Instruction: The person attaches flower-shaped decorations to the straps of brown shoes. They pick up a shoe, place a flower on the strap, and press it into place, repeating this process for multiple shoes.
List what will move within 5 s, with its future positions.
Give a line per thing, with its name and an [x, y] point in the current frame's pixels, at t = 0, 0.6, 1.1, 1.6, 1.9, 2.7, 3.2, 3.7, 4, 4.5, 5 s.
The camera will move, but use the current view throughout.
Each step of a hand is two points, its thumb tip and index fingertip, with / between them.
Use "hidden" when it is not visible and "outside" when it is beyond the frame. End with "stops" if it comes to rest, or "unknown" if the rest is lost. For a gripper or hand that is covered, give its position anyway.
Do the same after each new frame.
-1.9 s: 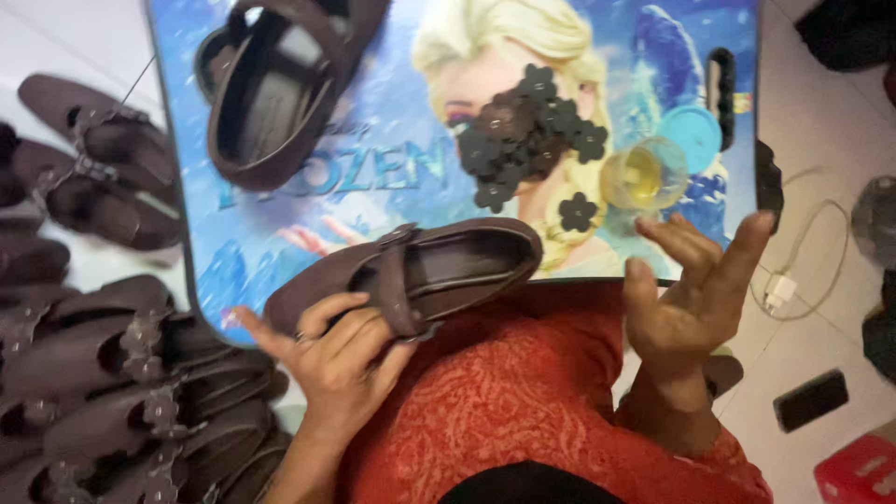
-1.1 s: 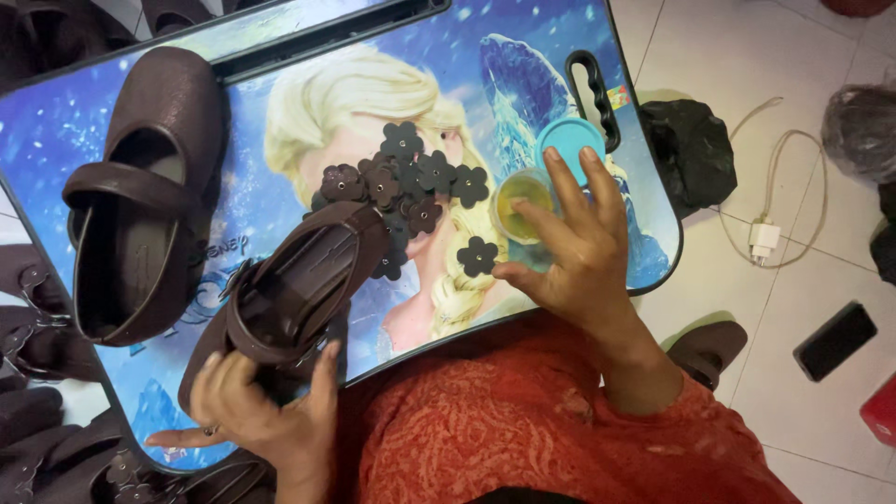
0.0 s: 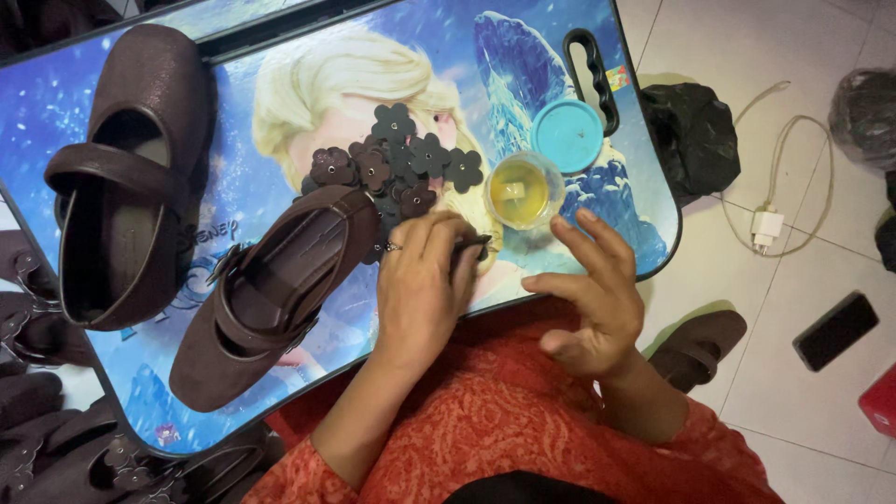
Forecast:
dark flower decoration: [473, 244] [452, 297] [448, 308] [443, 315] [447, 319] [335, 331] [292, 312] [291, 313] [293, 311] [295, 316] [304, 308]
left hand: [476, 252]/[465, 230] [436, 306]/[423, 254] [425, 310]/[414, 258] [419, 314]/[413, 264] [423, 317]/[417, 269] [267, 364]/[234, 324] [259, 329]/[207, 265] [277, 324]/[211, 265] [278, 324]/[213, 265] [287, 326]/[232, 275] [289, 323]/[233, 273]
right hand: [538, 341]/[532, 278] [484, 305]/[459, 288] [487, 312]/[460, 295] [481, 327]/[456, 306] [482, 376]/[449, 368] [365, 325]/[312, 243] [302, 304]/[225, 226] [303, 304]/[220, 234] [304, 301]/[226, 229] [295, 324]/[235, 224] [320, 291]/[278, 178]

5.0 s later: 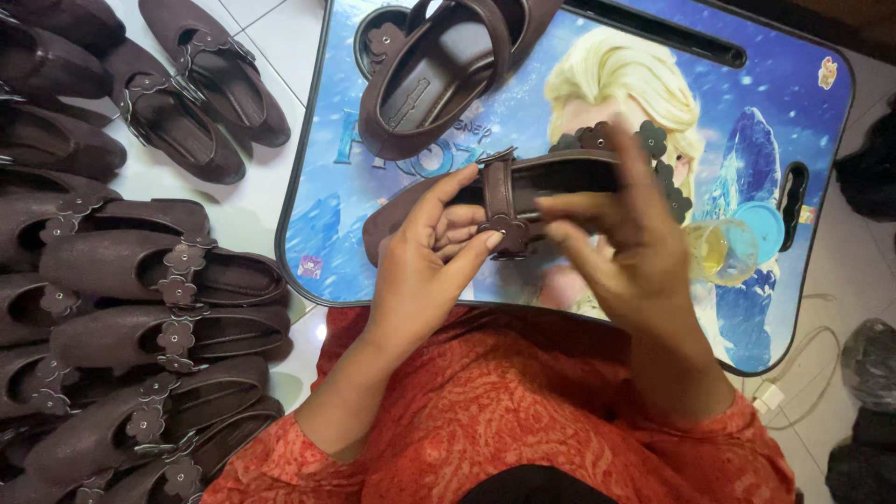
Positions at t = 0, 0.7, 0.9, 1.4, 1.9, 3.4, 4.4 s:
brown strap shoe with flower decorations: [504, 199] [504, 202] [505, 202] [505, 203] [504, 202] [479, 231] [479, 231]
dark flower decoration: [505, 234] [502, 235] [501, 237] [500, 239] [498, 237] [478, 251] [478, 251]
dark flower decoration: hidden hidden hidden hidden hidden [666, 315] [623, 300]
left hand: [492, 238]/[472, 169] [501, 239]/[477, 176] [499, 233]/[471, 180] [499, 238]/[479, 176] [497, 229]/[476, 150] [654, 349]/[647, 282] [619, 306]/[624, 280]
right hand: [552, 228]/[620, 122] [497, 261]/[564, 157] [497, 267]/[566, 154] [490, 265]/[540, 157] [569, 274]/[726, 212] [676, 320]/[806, 267] [801, 319]/[811, 281]

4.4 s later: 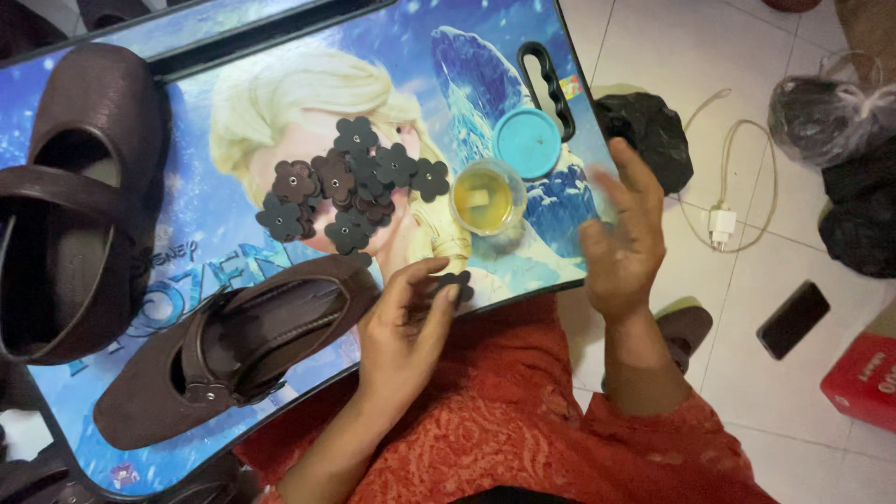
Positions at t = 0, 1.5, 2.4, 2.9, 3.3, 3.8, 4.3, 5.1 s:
brown strap shoe with flower decorations: [238, 350] [238, 350] [238, 350] [238, 350] [238, 350] [238, 350] [238, 350] [263, 325]
dark flower decoration: [207, 395] [207, 395] [207, 395] [207, 395] [207, 395] [207, 395] [207, 395] [251, 367]
dark flower decoration: [452, 287] [453, 259] [460, 310] [453, 321] [454, 330] [445, 375] [375, 442] [290, 305]
left hand: [450, 296]/[443, 267] [450, 271]/[434, 231] [437, 320]/[404, 251] [431, 322]/[400, 257] [432, 332]/[401, 262] [414, 378]/[391, 296] [355, 426]/[349, 336] [180, 308]/[173, 254]
right hand: [583, 223]/[590, 166] [495, 340]/[510, 266] [494, 336]/[463, 320] [494, 341]/[466, 318] [497, 337]/[468, 317] [502, 327]/[484, 325] [404, 422]/[378, 377] [301, 287]/[260, 186]

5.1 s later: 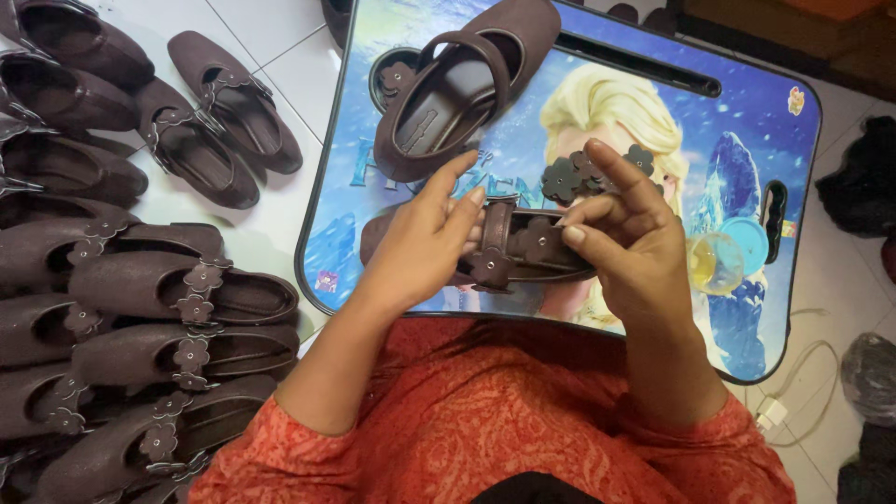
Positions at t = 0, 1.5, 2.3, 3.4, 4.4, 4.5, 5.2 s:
brown strap shoe with flower decorations: [487, 244] [486, 274] [486, 275] [486, 261] [489, 277] [491, 276] [532, 269]
dark flower decoration: [540, 242] [514, 306] [517, 310] [513, 267] [500, 306] [499, 308] hidden
left hand: [483, 192]/[479, 153] [489, 280]/[481, 213] [512, 310]/[485, 217] [506, 268]/[485, 197] [506, 300]/[485, 217] [505, 303]/[488, 221] [577, 254]/[580, 183]
right hand: [571, 234]/[595, 151] [540, 299]/[572, 212] [534, 301]/[569, 214] [522, 310]/[578, 214] [541, 305]/[639, 250] [531, 301]/[547, 264] [577, 285]/[680, 202]

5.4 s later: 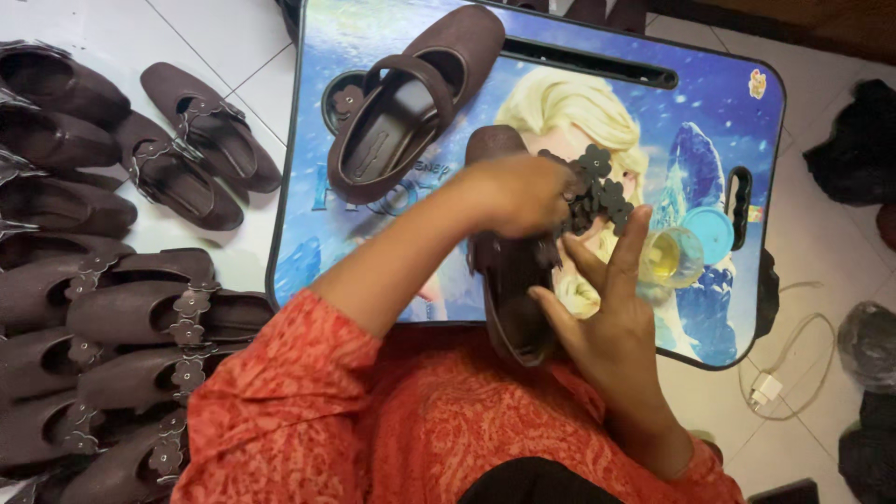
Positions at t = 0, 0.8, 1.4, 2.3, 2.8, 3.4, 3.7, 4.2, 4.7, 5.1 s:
brown strap shoe with flower decorations: [512, 249] [510, 240] [513, 242] [506, 236] [515, 229] [761, 402] [696, 402] stops
plain brown strap shoe: [413, 104] [413, 104] [413, 104] [413, 104] [413, 104] [413, 104] [413, 104] [381, 139] [383, 187] [400, 184]
dark flower decoration: hidden hidden [540, 232] [530, 236] [562, 242] hidden hidden hidden hidden hidden
left hand: [559, 211]/[563, 194] [513, 242]/[530, 199] [495, 275]/[406, 203] [491, 268]/[425, 196] [450, 255]/[355, 206] [359, 192]/[260, 147] [364, 201]/[302, 143] [356, 243]/[319, 245] [354, 271]/[319, 254] [379, 266]/[359, 251]
right hand: [538, 292]/[657, 214] [536, 233]/[574, 196] [499, 388]/[599, 349] [494, 363]/[515, 344] [522, 390]/[520, 384] [704, 372]/[814, 397] [690, 377]/[784, 430] [724, 279]/[842, 255] [619, 280]/[742, 220] [624, 282]/[756, 225]

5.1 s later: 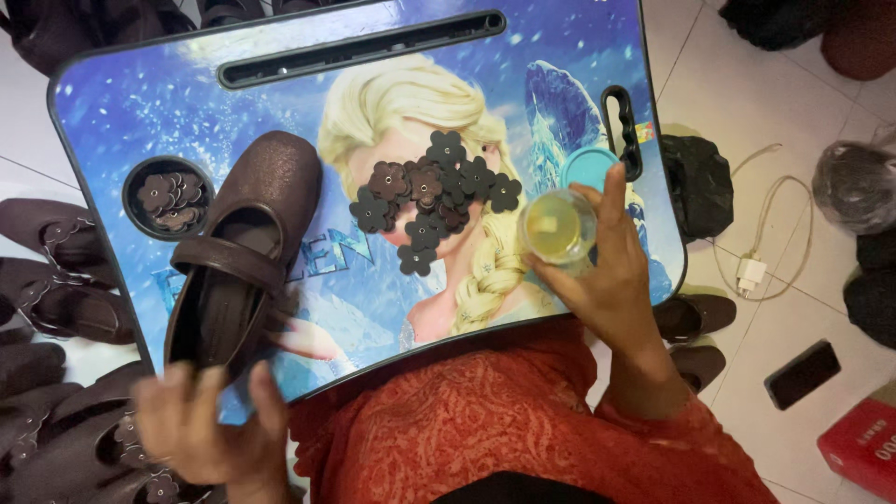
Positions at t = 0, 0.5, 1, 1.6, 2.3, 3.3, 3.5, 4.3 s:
dark flower decoration: [416, 258] [416, 258] [416, 258] [408, 271] [424, 298] [430, 307] [427, 307] [433, 327]
clear plastic cup of yellow glue: [557, 227] [541, 241] stops
left hand: [258, 350]/[207, 362] [415, 267]/[387, 234] [420, 275]/[399, 247] [408, 278]/[394, 250] [414, 306]/[401, 248] [413, 308]/[363, 235] [408, 309]/[359, 237] [413, 316]/[393, 244]
right hand: [525, 261]/[620, 167] [497, 292]/[532, 228] [521, 312]/[553, 250] [556, 361]/[547, 318] [457, 305]/[433, 291] [457, 314]/[431, 303] [463, 323]/[434, 312] [463, 317]/[467, 270]

